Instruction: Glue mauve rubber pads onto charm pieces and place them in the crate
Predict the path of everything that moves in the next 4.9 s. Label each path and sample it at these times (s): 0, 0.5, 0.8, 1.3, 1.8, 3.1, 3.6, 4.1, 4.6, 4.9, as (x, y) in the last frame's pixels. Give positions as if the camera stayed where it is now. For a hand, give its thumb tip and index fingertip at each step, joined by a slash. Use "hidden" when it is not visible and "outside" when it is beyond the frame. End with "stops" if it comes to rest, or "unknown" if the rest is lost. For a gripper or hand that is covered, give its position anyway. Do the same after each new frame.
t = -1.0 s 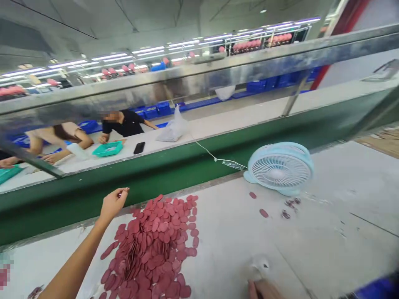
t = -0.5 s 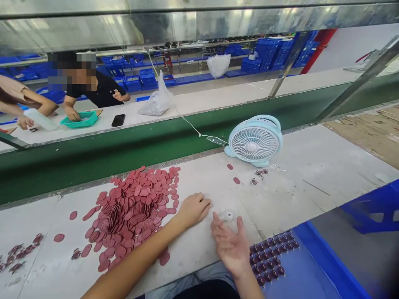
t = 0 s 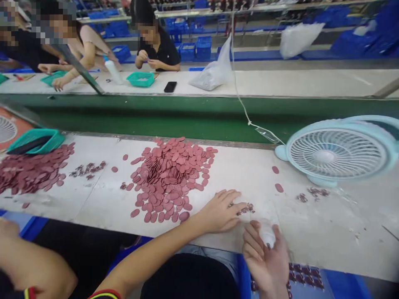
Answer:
translucent glue bottle: (267, 235) (261, 241) (261, 247) (249, 243) (282, 257) hidden (267, 268) (281, 234) (268, 267) (274, 261)
mauve oval rubber pad: hidden (185, 217) (198, 233) (208, 237) (220, 241) (221, 247) (221, 247) (218, 237) (224, 245) (222, 243)
left hand: (236, 222)/(242, 207) (181, 219)/(187, 214) (195, 231)/(198, 230) (224, 249)/(230, 251) (216, 244)/(220, 233) (218, 249)/(224, 238) (218, 248)/(224, 238) (215, 238)/(220, 229) (220, 247)/(223, 236) (219, 246)/(223, 234)
right hand: (271, 225)/(263, 229) (267, 229)/(255, 232) (268, 233)/(251, 235) (257, 232)/(237, 230) (286, 255)/(261, 234) unknown

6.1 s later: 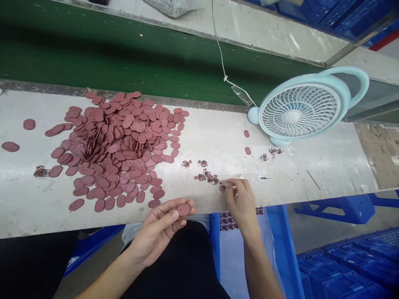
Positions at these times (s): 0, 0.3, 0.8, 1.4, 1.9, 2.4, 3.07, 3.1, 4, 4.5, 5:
mauve oval rubber pad: (183, 209) (188, 210) (196, 210) (204, 219) (206, 220) (207, 217) (207, 216) (207, 216) (259, 232) (250, 223) hidden
dark red metal charm: (223, 188) (224, 190) (211, 214) (209, 219) (209, 219) (210, 215) (209, 215) (209, 215) (258, 231) (250, 223) hidden
left hand: (181, 210)/(186, 200) (184, 210)/(190, 201) (193, 211)/(197, 202) (199, 225)/(200, 213) (203, 225)/(201, 224) (205, 222)/(204, 226) stops
right hand: (229, 186)/(225, 183) (224, 190)/(221, 188) (214, 217)/(211, 210) (211, 224)/(210, 219) (211, 223)/(210, 217) (211, 220)/(211, 214) (211, 219)/(211, 214) (211, 219)/(210, 214) (259, 227)/(258, 228) (248, 220)/(249, 220) unknown

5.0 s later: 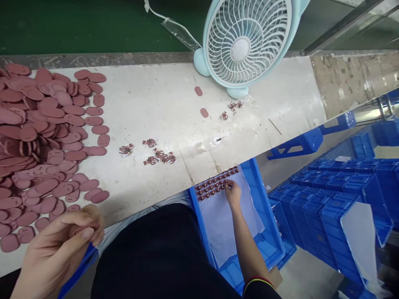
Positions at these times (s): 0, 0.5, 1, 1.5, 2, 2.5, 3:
translucent glue bottle: (207, 145) (207, 145) (207, 143) (208, 211) (184, 187) (158, 203) (148, 207)
mauve oval rubber pad: hidden (85, 224) (90, 221) (128, 218) (131, 223) (123, 212) (122, 212)
left hand: (94, 225)/(89, 225) (73, 226)/(82, 212) (83, 223)/(96, 205) (122, 228)/(134, 202) (132, 236)/(135, 206) (116, 214)/(118, 210) (116, 218)/(115, 210)

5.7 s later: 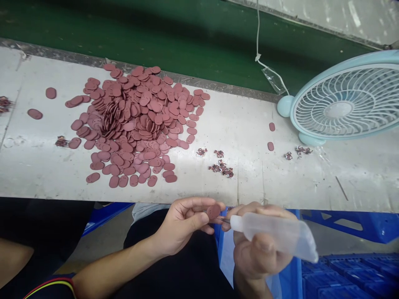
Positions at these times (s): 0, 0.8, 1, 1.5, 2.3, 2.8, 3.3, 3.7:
translucent glue bottle: (274, 233) (267, 183) (266, 177) stops
mauve oval rubber pad: (213, 212) (192, 196) (192, 196) (190, 195) (186, 192) (200, 203) (204, 202) (207, 204)
dark red metal charm: hidden hidden hidden hidden (212, 171) (204, 202) (207, 201) (210, 202)
left hand: (210, 214)/(216, 202) (189, 198)/(193, 189) (188, 197)/(193, 188) (186, 197)/(191, 188) (184, 196)/(187, 184) (195, 207)/(195, 203) (199, 205)/(199, 209) (202, 208)/(203, 212)
right hand: (259, 227)/(253, 209) (263, 186)/(262, 175) (204, 170)/(211, 148) (215, 174)/(218, 159) (210, 174)/(206, 166) (205, 206)/(198, 197) (207, 204)/(202, 198) (212, 207)/(206, 199)

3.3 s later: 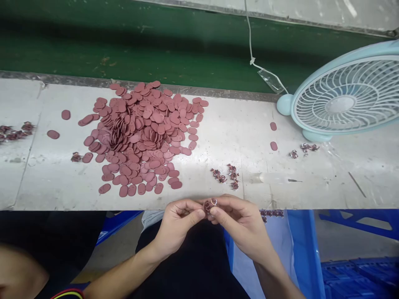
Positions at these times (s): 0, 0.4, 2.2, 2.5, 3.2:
mauve oval rubber pad: (209, 208) (212, 209) (277, 233) (276, 227) (276, 224)
dark red metal charm: (211, 206) (214, 207) (277, 233) (276, 227) (276, 224)
right hand: (212, 209)/(206, 204) (216, 212)/(211, 204) (277, 229)/(276, 230) (272, 223)/(274, 223) (277, 217)/(278, 217)

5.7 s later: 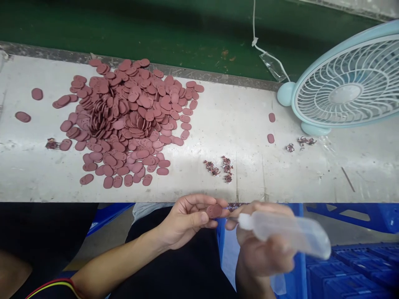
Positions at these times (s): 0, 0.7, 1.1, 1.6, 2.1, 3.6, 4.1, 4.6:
translucent glue bottle: (284, 231) (274, 170) stops
mauve oval rubber pad: (214, 211) (202, 199) (207, 202) (215, 213) (215, 210) (218, 210) (283, 225) (257, 223)
dark red metal charm: (228, 179) (230, 177) (230, 207) (217, 212) (217, 208) (220, 208) (282, 224) (256, 223)
left hand: (210, 217)/(215, 202) (199, 202)/(203, 191) (205, 210)/(206, 196) (212, 221)/(213, 206) (210, 218)/(207, 217) (212, 217)/(212, 212) unknown
right hand: (276, 232)/(260, 208) (229, 179)/(232, 180) (229, 211)/(229, 199) (219, 219)/(218, 211) (217, 217)/(217, 210) (221, 213)/(220, 205) (287, 226)/(286, 225) (255, 219)/(257, 219)

